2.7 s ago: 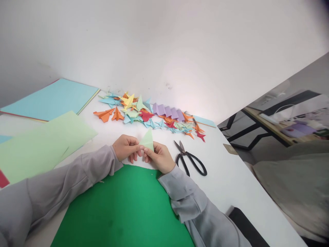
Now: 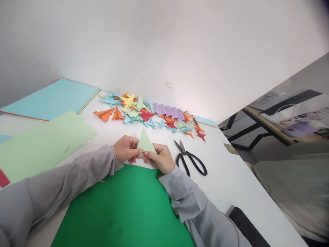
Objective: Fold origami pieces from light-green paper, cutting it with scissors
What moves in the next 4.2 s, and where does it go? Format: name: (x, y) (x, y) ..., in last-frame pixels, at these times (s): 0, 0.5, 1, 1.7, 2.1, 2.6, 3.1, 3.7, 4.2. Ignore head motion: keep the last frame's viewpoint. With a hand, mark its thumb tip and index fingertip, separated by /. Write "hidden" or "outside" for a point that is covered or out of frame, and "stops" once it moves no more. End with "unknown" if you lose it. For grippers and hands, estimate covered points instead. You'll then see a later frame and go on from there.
small folded light-green paper: (145, 143) (142, 140) (140, 136) (143, 142) (144, 141) stops
left hand: (146, 152)/(140, 153) (145, 148)/(136, 148) (141, 143)/(134, 144) (144, 155)/(141, 156) (142, 153)/(142, 155) (142, 153)/(141, 155) (140, 155)/(141, 157) (142, 154)/(139, 156) (141, 153)/(139, 155)
right hand: (143, 152)/(144, 156) (148, 151)/(148, 154) (157, 146)/(155, 149) (143, 153)/(147, 156) (146, 150)/(149, 156) (146, 150)/(149, 156) (146, 151)/(150, 156) (149, 150)/(152, 154) (148, 150)/(152, 155)

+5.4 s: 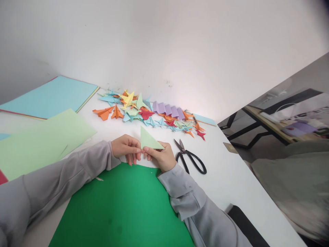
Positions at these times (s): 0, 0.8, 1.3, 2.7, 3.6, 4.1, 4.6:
left hand: (146, 152)/(140, 155) (144, 146)/(141, 151) (145, 142)/(138, 151) (146, 143)/(141, 143) (146, 142)/(142, 143) (143, 140)/(141, 136) (144, 145)/(145, 138)
right hand: (144, 148)/(145, 152) (156, 137)/(143, 149) (155, 140)/(142, 150) (145, 145)/(143, 140) (144, 147)/(143, 141) (148, 145)/(146, 140) (151, 147)/(151, 137)

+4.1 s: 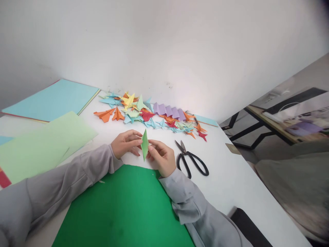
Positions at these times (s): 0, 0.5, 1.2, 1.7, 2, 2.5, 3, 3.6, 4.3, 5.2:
small folded light-green paper: (145, 145) (148, 148) (149, 156) (151, 157) (150, 158) (144, 151) (144, 153) (141, 154) (143, 157) (144, 154)
left hand: (144, 141)/(142, 138) (145, 147)/(146, 140) (147, 146)/(148, 143) (149, 150)/(151, 146) (149, 150)/(152, 148) (146, 143)/(147, 143) (146, 144)/(146, 145) (145, 145)/(143, 146) (148, 150)/(143, 150) (148, 151)/(144, 151)
right hand: (149, 147)/(146, 141) (152, 149)/(152, 138) (148, 149)/(147, 144) (146, 150)/(148, 146) (145, 151)/(144, 150) (149, 147)/(147, 146) (149, 147)/(147, 150) stops

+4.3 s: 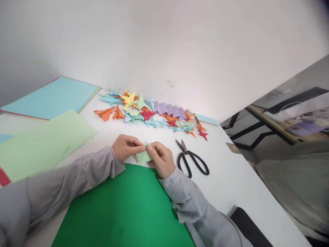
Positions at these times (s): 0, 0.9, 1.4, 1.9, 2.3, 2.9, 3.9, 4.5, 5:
small folded light-green paper: (144, 156) (145, 153) (145, 153) (148, 147) (146, 149) (147, 153) (148, 141) (142, 146) (143, 151)
left hand: (148, 149)/(144, 149) (149, 151)/(145, 150) (149, 151)/(144, 150) (147, 149)/(145, 146) (147, 148)/(144, 147) (149, 150)/(144, 149) (145, 145)/(142, 136) (146, 155)/(143, 152) (148, 156)/(143, 156)
right hand: (148, 146)/(147, 152) (150, 147)/(148, 151) (150, 147)/(148, 150) (147, 148)/(146, 147) (147, 148)/(147, 146) (151, 144)/(146, 149) (148, 144)/(151, 136) (145, 148)/(146, 155) (145, 149)/(150, 155)

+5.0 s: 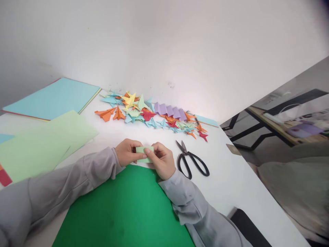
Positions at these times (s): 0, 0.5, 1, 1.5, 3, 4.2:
small folded light-green paper: (144, 152) (144, 156) (141, 158) (143, 155) (148, 149) (150, 144)
left hand: (149, 157)/(144, 157) (150, 154)/(142, 156) (150, 147)/(143, 154) (151, 148)/(144, 156) (147, 143)/(139, 156) (149, 151)/(140, 159)
right hand: (146, 150)/(151, 156) (147, 149)/(151, 157) (144, 150)/(151, 161) (146, 148)/(150, 160) (149, 145)/(149, 156) (152, 143)/(152, 159)

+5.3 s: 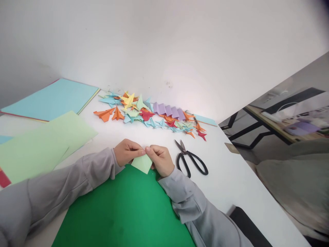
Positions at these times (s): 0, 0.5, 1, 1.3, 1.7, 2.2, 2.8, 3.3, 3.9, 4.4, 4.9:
small folded light-green paper: (142, 163) (142, 161) (139, 159) (147, 152) (147, 162) (145, 162) (148, 155) (145, 146) (143, 144) (141, 141) (142, 140)
left hand: (148, 151)/(136, 160) (149, 148)/(141, 157) (147, 144)/(135, 153) (148, 147)/(141, 156) (149, 159)/(140, 163) (148, 152)/(139, 159) (147, 148)/(129, 151) (145, 143)/(139, 148) (144, 145)/(145, 134) (145, 152)/(145, 137) (144, 150)/(144, 136)
right hand: (145, 147)/(150, 160) (146, 146)/(153, 159) (146, 146)/(153, 159) (157, 139)/(154, 156) (148, 145)/(150, 157) (145, 146)/(147, 155) (150, 142)/(150, 152) (152, 141)/(150, 153) (150, 142)/(147, 153) (150, 143)/(148, 146) (147, 144)/(149, 138)

